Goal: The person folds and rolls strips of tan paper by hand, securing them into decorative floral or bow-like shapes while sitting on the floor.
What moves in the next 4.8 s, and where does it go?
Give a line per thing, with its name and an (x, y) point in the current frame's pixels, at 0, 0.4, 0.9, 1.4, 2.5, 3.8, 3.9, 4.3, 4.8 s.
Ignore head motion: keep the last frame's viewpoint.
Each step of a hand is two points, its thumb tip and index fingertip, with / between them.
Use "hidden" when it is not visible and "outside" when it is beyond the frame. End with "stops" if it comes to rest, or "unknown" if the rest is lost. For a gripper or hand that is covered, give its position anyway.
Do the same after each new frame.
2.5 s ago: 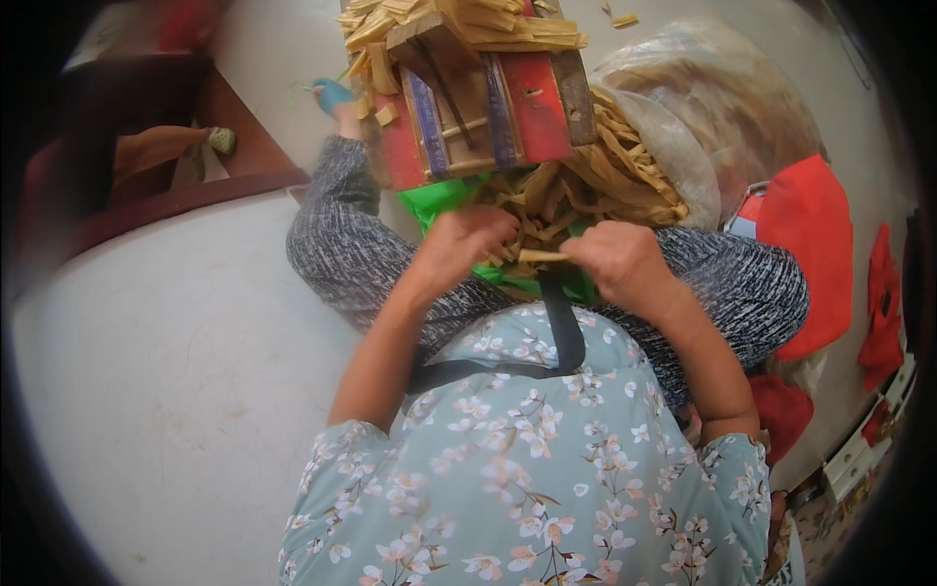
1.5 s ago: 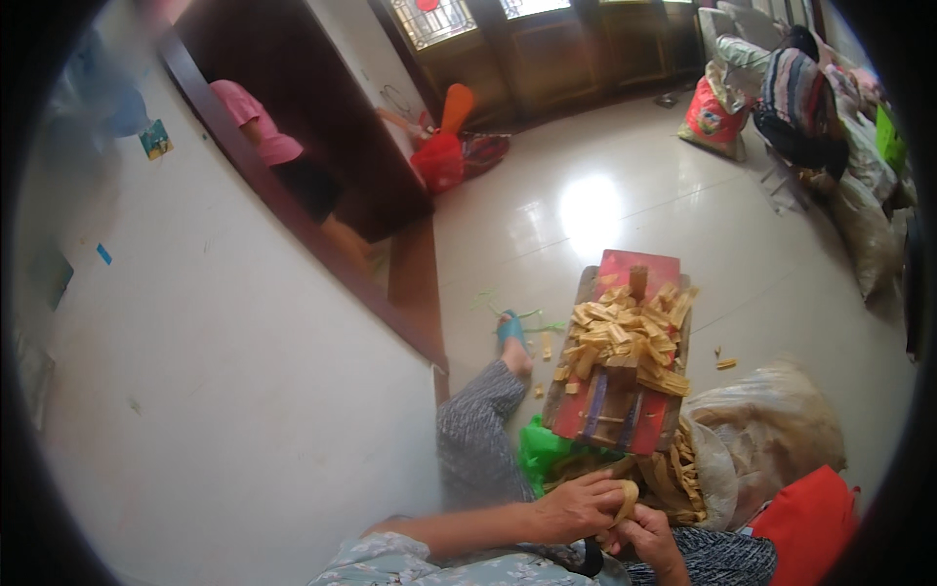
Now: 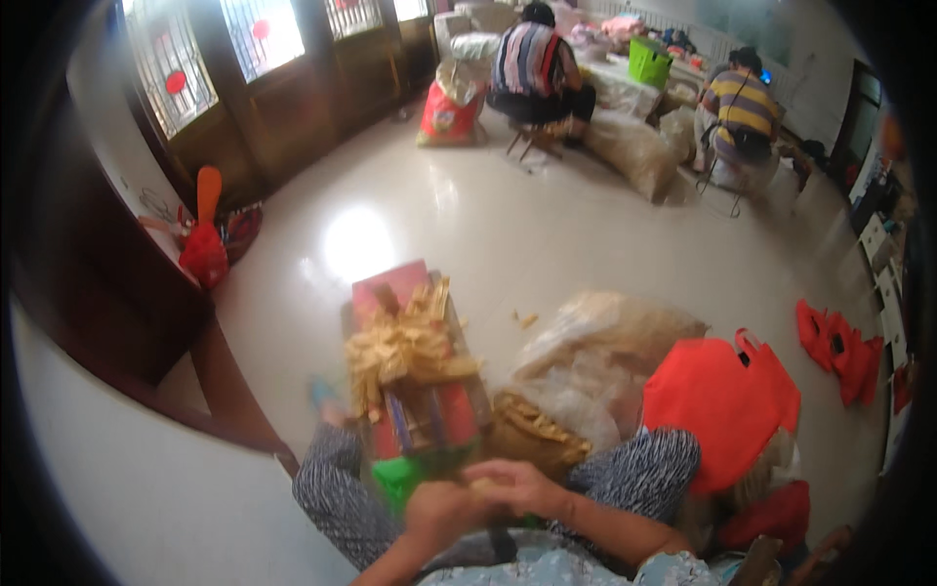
tan paper strip: (483, 489) (478, 483) (484, 484) (493, 523) (469, 472) (475, 495) (479, 490) stops
left hand: (477, 502)/(475, 495) (447, 481)/(447, 490) (432, 479)/(433, 480) (461, 528)/(462, 521) (420, 471)/(417, 467) (476, 522)/(475, 504) (481, 521)/(480, 507) (462, 492)/(466, 483) (467, 501)/(466, 494)
right hand: (481, 486)/(467, 470) (512, 482)/(501, 462) (520, 498)/(519, 494) (521, 521)/(522, 517) (492, 462)/(481, 456) (479, 497)/(480, 504) (477, 499)/(481, 506) (491, 490)/(486, 490) (487, 484)/(473, 471)

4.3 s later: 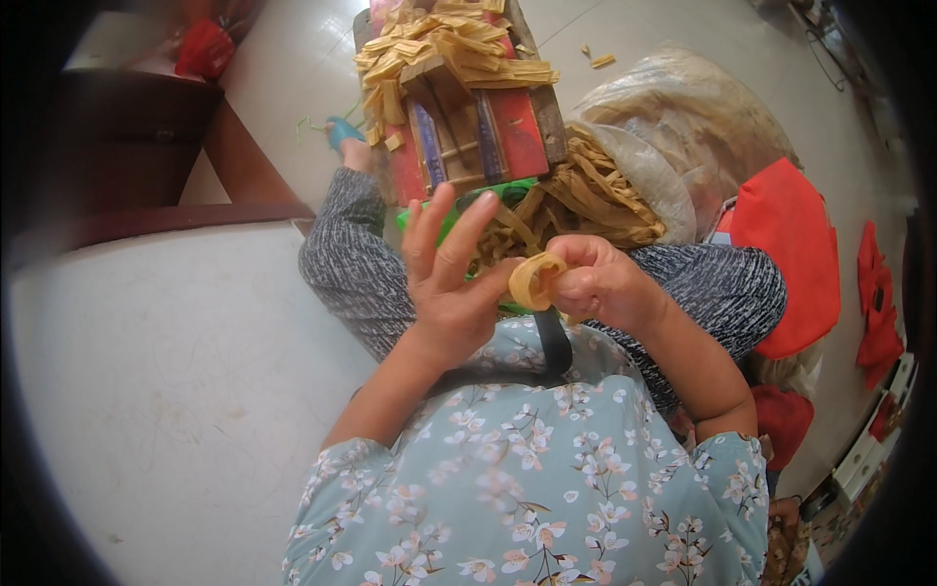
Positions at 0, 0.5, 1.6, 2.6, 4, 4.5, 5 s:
tan paper strip: (536, 278) (531, 263) (529, 291) (512, 112) (524, 252) (525, 264) (525, 256)
left hand: (511, 273)/(519, 259) (515, 283)/(514, 273) (507, 291)/(512, 278) (401, 166)/(402, 160) (523, 293)/(519, 281) (494, 251)/(498, 239) (525, 278)/(513, 262)
right hand: (555, 277)/(547, 276) (545, 262)/(527, 238) (550, 302)/(558, 299) (541, 117)/(546, 125) (520, 266)/(530, 285) (541, 266)/(529, 255) (532, 254)/(508, 225)

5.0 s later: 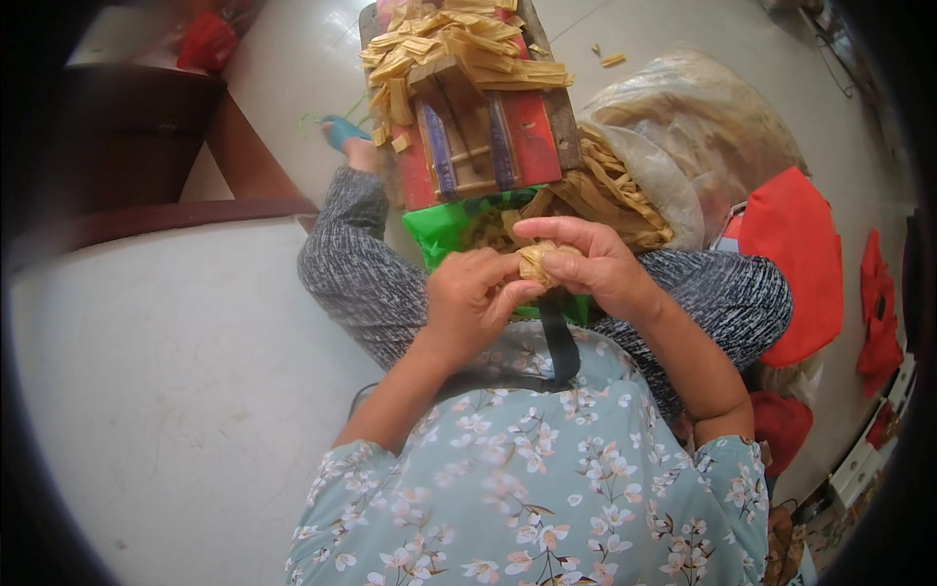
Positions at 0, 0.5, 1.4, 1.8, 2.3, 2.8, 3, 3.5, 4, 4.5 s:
tan paper strip: (536, 264) (517, 251) (507, 214) (515, 99) (500, 264) (434, 227) (502, 231) (533, 243) (523, 244) (504, 252)
left hand: (535, 286)/(523, 269) (460, 238)/(464, 243) (458, 226)/(461, 209) (412, 147)/(411, 135) (476, 247)/(482, 255) (389, 288)/(413, 293) (519, 293)/(504, 270) (509, 257)/(519, 249) (515, 276)/(511, 260) (459, 234)/(461, 240)
right hand: (544, 263)/(520, 231) (556, 267)/(552, 244) (559, 213)/(559, 210) (553, 114)/(552, 109) (543, 252)/(530, 239) (539, 242)/(531, 236) (529, 270)/(520, 276) (544, 248)/(535, 256) (534, 252)/(514, 212) (554, 260)/(537, 233)

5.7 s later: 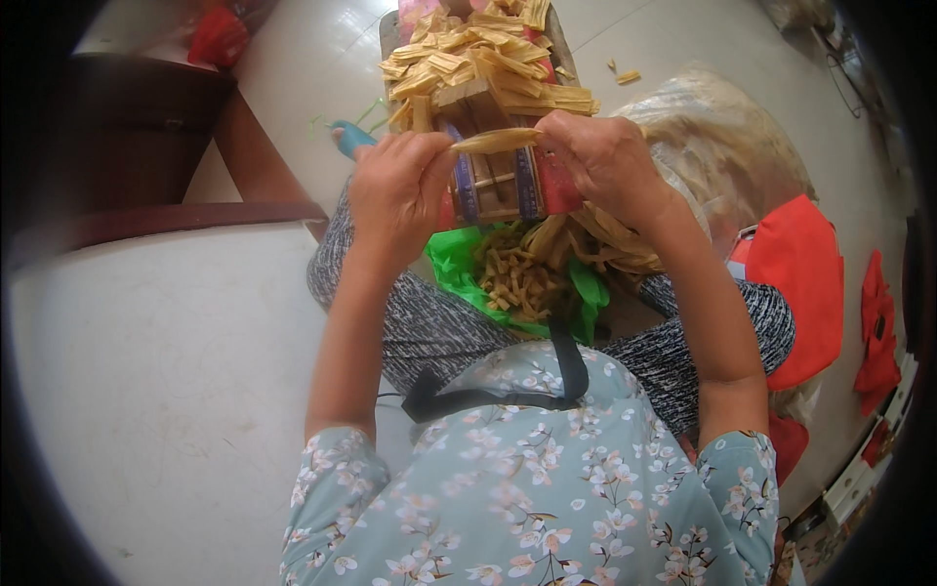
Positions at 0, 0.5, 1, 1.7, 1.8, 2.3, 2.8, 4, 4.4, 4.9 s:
tan paper strip: (495, 141) (531, 259) (492, 270) (557, 279) (556, 265) (557, 272) (536, 274) (531, 258) (546, 131) (536, 294)
left hand: (450, 159)/(447, 150) (451, 239)/(448, 228) (431, 296)/(458, 309) (535, 321)/(538, 313) (534, 300)/(538, 296) (534, 300)/(536, 289) (510, 272)/(511, 273) (483, 271)/(483, 261) (432, 170)/(430, 164) (501, 289)/(511, 279)
right hand: (551, 147)/(547, 139) (566, 256)/(558, 243) (561, 267)/(552, 258) (555, 291)/(548, 302) (562, 276)/(553, 284) (567, 277)/(556, 259) (570, 276)/(556, 236) (592, 255)/(584, 247) (593, 152)/(577, 140) (572, 295)/(545, 280)

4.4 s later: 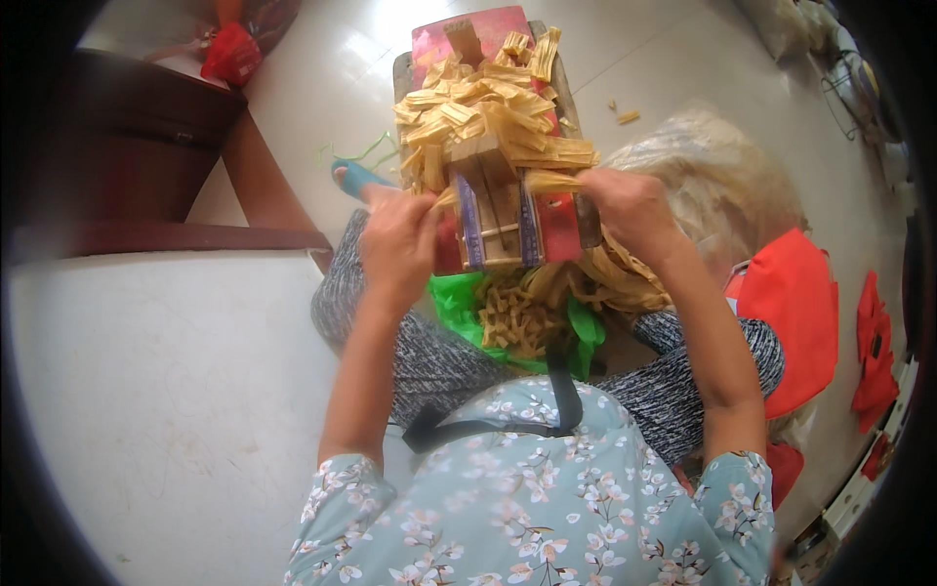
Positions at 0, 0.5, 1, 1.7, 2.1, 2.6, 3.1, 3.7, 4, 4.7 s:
tan paper strip: (549, 182) (535, 336) (554, 364) (518, 328) (555, 351) (579, 353) (577, 350) (559, 331) stops
left hand: (440, 217)/(438, 210) (502, 331)/(511, 321) (547, 368)/(551, 373) (511, 377)/(523, 363) (559, 385)/(568, 378) (566, 376)/(577, 364) (552, 348)/(558, 346) (549, 344)/(547, 334) (543, 335)/(544, 331) (530, 349)/(536, 323)
right hand: (592, 202)/(577, 191) (569, 338)/(544, 324) (578, 353)/(554, 344) (539, 350)/(521, 339) (567, 356)/(555, 365) (581, 334)/(571, 342) (586, 358)/(574, 344) (564, 332)/(553, 300) (566, 334)/(560, 299) (571, 346)/(577, 340)

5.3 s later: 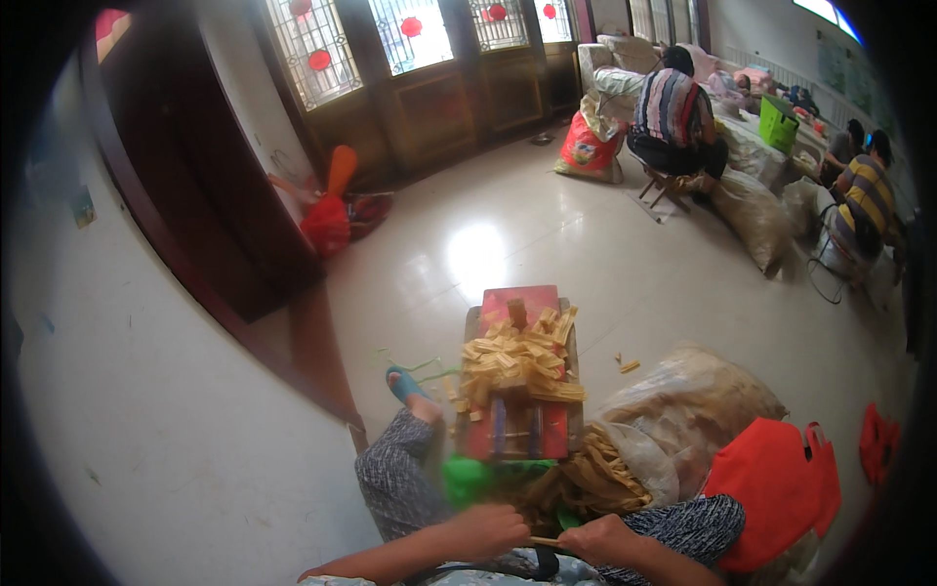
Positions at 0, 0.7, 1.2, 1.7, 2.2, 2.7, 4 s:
tan paper strip: (545, 542) (544, 500) (519, 409) (488, 444) (493, 495) hidden hidden
left hand: (515, 543)/(519, 538) (514, 486)/(525, 485) (491, 413)/(492, 407) (476, 448)/(486, 445) (493, 502)/(491, 499) (493, 520)/(497, 504) (519, 509)/(524, 491)
right hand: (562, 547)/(562, 544) (565, 506)/(563, 511) (544, 405)/(542, 406) (585, 379)/(579, 376) (619, 449)/(615, 444) (582, 516)/(579, 505) (653, 464)/(653, 458)

